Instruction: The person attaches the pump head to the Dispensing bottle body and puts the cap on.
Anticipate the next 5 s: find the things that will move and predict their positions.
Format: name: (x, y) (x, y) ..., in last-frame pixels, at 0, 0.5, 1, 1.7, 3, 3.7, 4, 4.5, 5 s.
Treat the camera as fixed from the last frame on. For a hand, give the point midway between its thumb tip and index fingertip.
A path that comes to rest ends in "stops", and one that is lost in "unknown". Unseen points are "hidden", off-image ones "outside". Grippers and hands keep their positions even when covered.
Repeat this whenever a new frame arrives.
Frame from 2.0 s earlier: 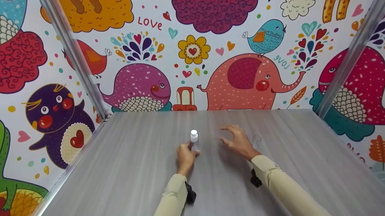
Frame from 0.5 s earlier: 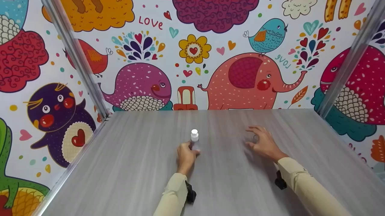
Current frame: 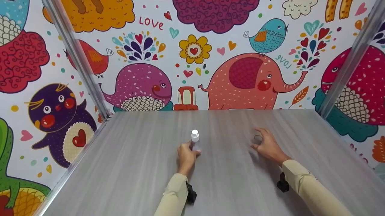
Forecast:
clear plastic cap: (257, 141) (258, 141) (258, 141) (257, 141) (253, 136) (247, 132) (244, 131) (239, 130) (234, 129)
right hand: (252, 140) (257, 142) (256, 145) (256, 146) (252, 141) (247, 138) (244, 137) (239, 134) (234, 133)

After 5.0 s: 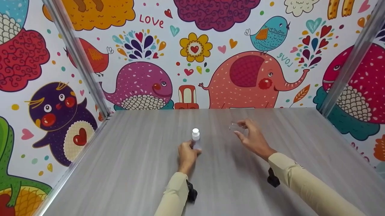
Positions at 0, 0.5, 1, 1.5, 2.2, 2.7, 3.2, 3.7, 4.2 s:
clear plastic cap: (235, 127) (230, 126) (225, 125) (222, 125) (215, 126) (209, 126) (205, 126) (201, 126) (199, 125)
right hand: (235, 132) (228, 130) (225, 129) (220, 129) (214, 128) (209, 128) (205, 128) (201, 126) (197, 126)

